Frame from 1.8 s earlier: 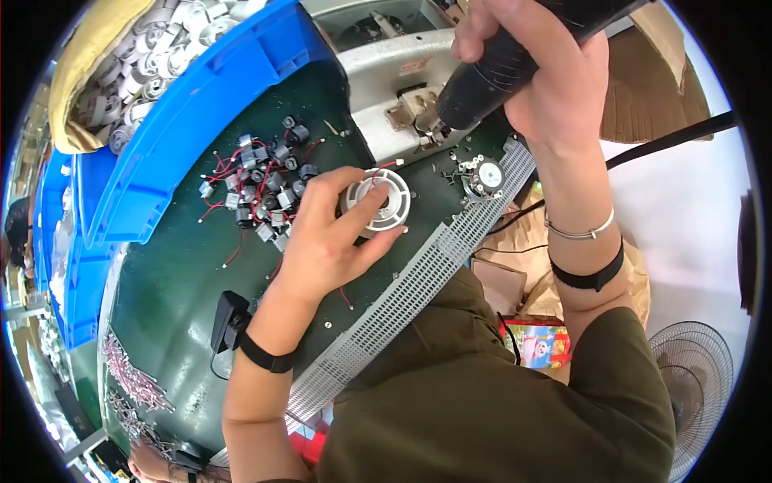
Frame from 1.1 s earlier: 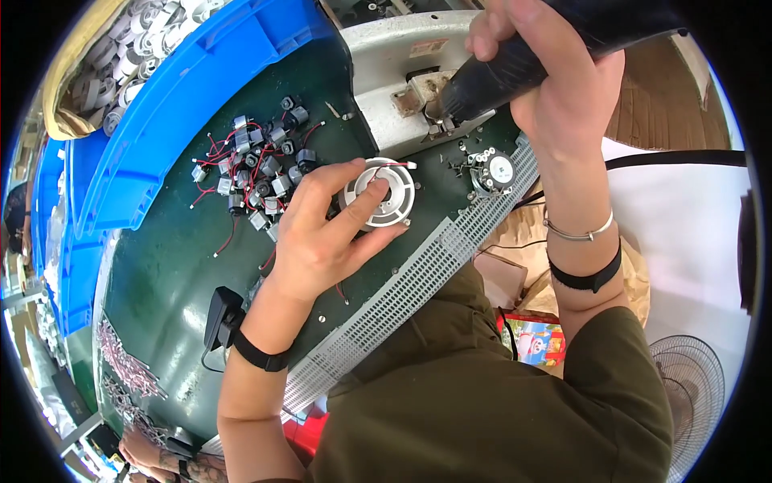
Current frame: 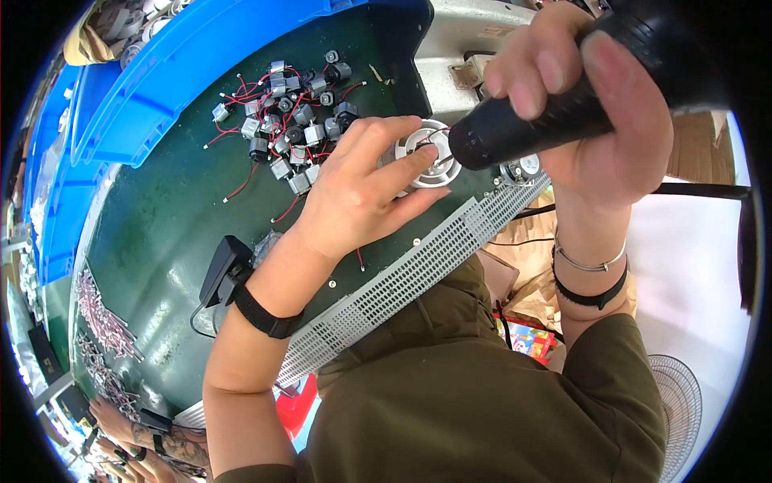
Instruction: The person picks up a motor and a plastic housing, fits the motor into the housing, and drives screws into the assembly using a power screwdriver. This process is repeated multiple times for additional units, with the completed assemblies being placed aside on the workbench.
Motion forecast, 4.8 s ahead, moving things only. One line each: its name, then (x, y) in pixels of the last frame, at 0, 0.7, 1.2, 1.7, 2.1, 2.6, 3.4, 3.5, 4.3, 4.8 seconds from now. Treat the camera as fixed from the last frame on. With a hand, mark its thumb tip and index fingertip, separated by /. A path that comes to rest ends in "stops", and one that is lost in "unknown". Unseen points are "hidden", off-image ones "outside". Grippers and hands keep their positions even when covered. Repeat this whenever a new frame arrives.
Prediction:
black power screwdriver: (585, 94) (615, 47) outside outside outside outside outside outside (609, 34) (600, 61)
white plastic housing with motor: (428, 155) (424, 152) (102, 275) hidden hidden hidden hidden hidden hidden hidden
white round plastic housing: hidden hidden hidden hidden outside (433, 152) (427, 151) (425, 151) (426, 150) (433, 152)
small motor with red wire: hidden hidden hidden (321, 68) (367, 178) (466, 145) (434, 147) (430, 153) (419, 154) (417, 158)
left hand: (427, 191)/(428, 154) (424, 185)/(420, 150) (97, 264)/(74, 252) outside (160, 6)/outside (420, 184)/(396, 128) (421, 197)/(405, 122) (424, 192)/(405, 125) (415, 191)/(421, 154) (414, 197)/(417, 158)
right hand: (579, 31)/outside (573, 20)/outside (355, 120)/(335, 104) (330, 109)/(301, 85) (382, 193)/(344, 154) (474, 167)/(473, 117) (442, 164)/(441, 131) (437, 167)/(439, 141) unknown

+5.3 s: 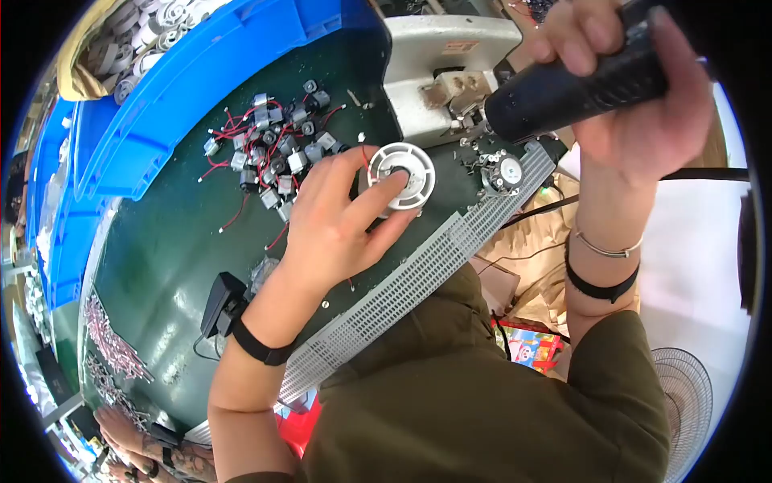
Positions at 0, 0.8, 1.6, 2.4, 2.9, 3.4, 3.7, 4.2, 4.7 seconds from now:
black power screwdriver: (597, 75) (540, 72) (541, 56) outside outside outside outside outside outside
white round plastic housing: (401, 176) (396, 176) (383, 179) (149, 270) (105, 296) (105, 296) (105, 296) hidden hidden
white round plastic housing: hidden hidden hidden hidden hidden (212, 78) (399, 184) (391, 182) (406, 175)
small motor with red wire: hidden hidden hidden (334, 124) (286, 167) (430, 100) (463, 130) (399, 177) (406, 178)
left hand: (397, 211)/(396, 180) (401, 208)/(398, 178) (405, 209)/(385, 166) (99, 126)/(89, 99) outside (226, 117)/(218, 80) (402, 215)/(400, 174) (406, 224)/(365, 141) (410, 217)/(414, 171)
right hand: (638, 19)/outside (470, 30)/outside (597, 14)/(502, 22) (366, 151)/(348, 142) (302, 189)/(274, 159) (430, 127)/(427, 81) (465, 150)/(458, 107) (409, 195)/(400, 165) unknown

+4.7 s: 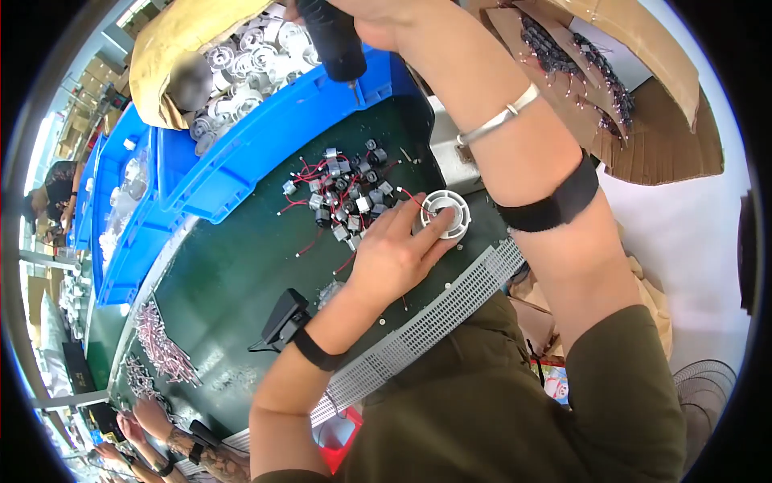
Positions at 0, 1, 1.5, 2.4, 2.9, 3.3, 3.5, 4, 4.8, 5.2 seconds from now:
black power screwdriver: (330, 30) (558, 105) (550, 127) (534, 125) (525, 84) (372, 47) stops
white round plastic housing: (445, 215) (428, 223) (436, 215) (446, 214) (423, 207) (163, 303) (164, 320) stops
white round plastic housing: hidden hidden hidden hidden hidden hidden hidden (246, 110) (440, 218) (439, 215)
small motor with red wire: (445, 216) (429, 218) (435, 213) (441, 212) (416, 208) hidden hidden hidden hidden hidden
small motor with red wire: hidden hidden hidden hidden hidden hidden hidden (348, 164) (465, 200) (444, 210)
left hand: (449, 248)/(451, 210) (435, 248)/(434, 217) (437, 241)/(435, 217) (445, 242)/(441, 216) (418, 230)/(396, 200) (169, 311)/(145, 293) (150, 266)/(130, 248) (242, 112)/(233, 103) (449, 244)/(431, 184) (448, 236)/(423, 175)
right hand: outside (545, 81)/(535, 37) (567, 80)/(504, 13) (440, 110)/(453, 67) (504, 14)/(474, 12) (367, 175)/(357, 164) (378, 182)/(376, 166) (353, 173)/(350, 156) (477, 207)/(466, 177) (449, 223)/(446, 201)

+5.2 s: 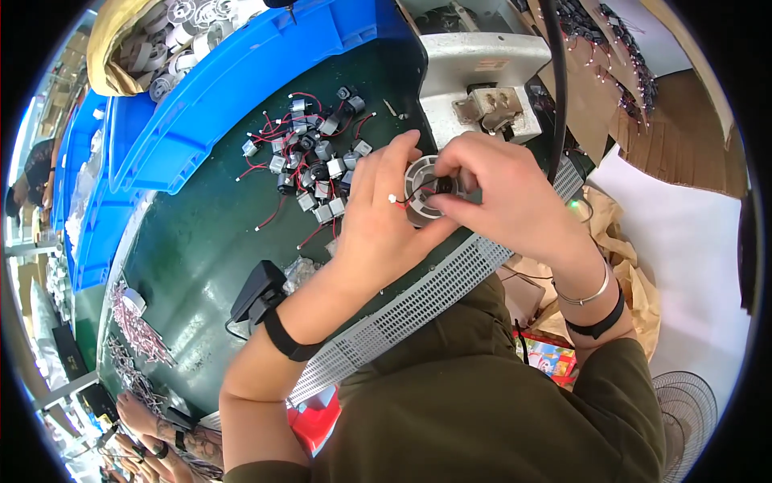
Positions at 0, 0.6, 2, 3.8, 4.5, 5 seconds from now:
black power screwdriver: (280, 4) outside (600, 87) (604, 126) (604, 130) (591, 111)
left hand: (442, 213)/(416, 139) (436, 247)/(442, 198) (429, 224)/(427, 189) (441, 205)/(437, 197) (447, 202)/(441, 188) (432, 226)/(428, 192)

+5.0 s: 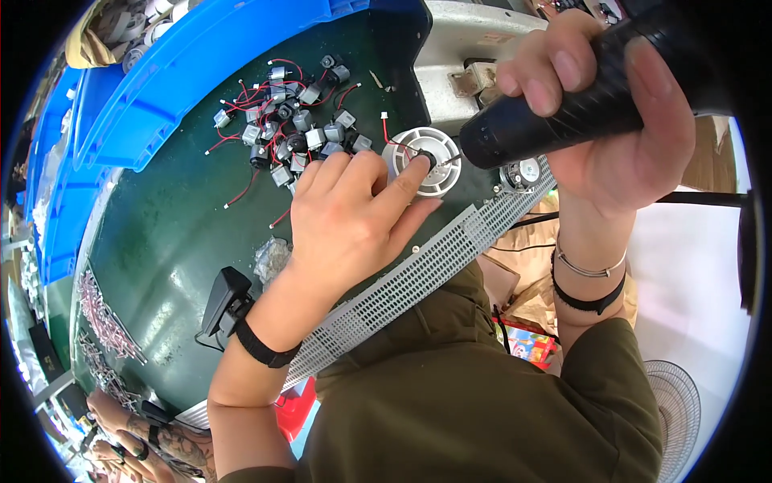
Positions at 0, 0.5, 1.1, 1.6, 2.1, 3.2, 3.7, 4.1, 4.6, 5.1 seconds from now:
black power screwdriver: (591, 99) (595, 97) (556, 9) outside outside outside outside outside (602, 58) (598, 63)
white round plastic housing: (426, 162) (424, 162) (303, 140) (97, 310) (97, 310) (97, 310) hidden hidden hidden hidden
white round plastic housing: hidden hidden hidden hidden outside (426, 164) (421, 164) (427, 166) (420, 167) (415, 168)
small motor with red wire: (425, 161) (424, 162) (317, 128) hidden hidden hidden hidden hidden hidden hidden
small motor with red wire: hidden hidden hidden hidden (344, 150) (436, 159) (418, 164) (423, 164) (421, 167) (414, 168)
left hand: (420, 203)/(420, 166) (420, 201)/(423, 164) (323, 164)/(291, 126) (81, 180)/(58, 168) (167, 5)/(155, 15) (421, 196)/(422, 115) (420, 215)/(408, 119) (420, 186)/(432, 160) (420, 210)/(430, 173) (411, 204)/(420, 169)
right hand: (633, 22)/outside (594, 79)/outside unknown

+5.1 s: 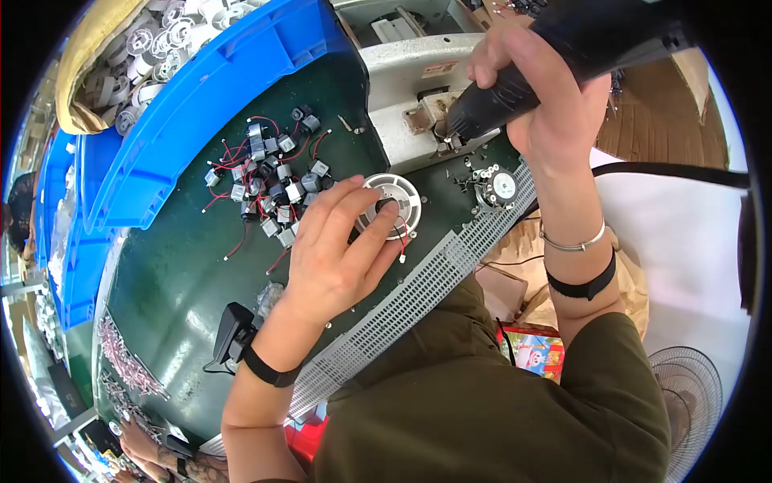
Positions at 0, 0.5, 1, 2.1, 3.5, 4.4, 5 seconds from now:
black power screwdriver: (561, 60) (571, 69) (549, 82) (516, 68) outside stops
white round plastic housing: hidden hidden hidden hidden (137, 85) (226, 206) (398, 205)
small motor with red wire: hidden hidden hidden hidden hidden (350, 187) (399, 205)
left hand: (390, 240)/(392, 208) (395, 241)/(397, 209) (400, 236)/(394, 206) (405, 238)/(398, 208) (136, 99)/(132, 81) (229, 224)/(208, 143) (421, 228)/(387, 171)
right hand: (537, 51)/(529, 31) (549, 55)/(534, 38) (589, 30)/outside (340, 103)/outside (288, 165)/(280, 157) (367, 187)/(347, 166) (415, 214)/(397, 196)

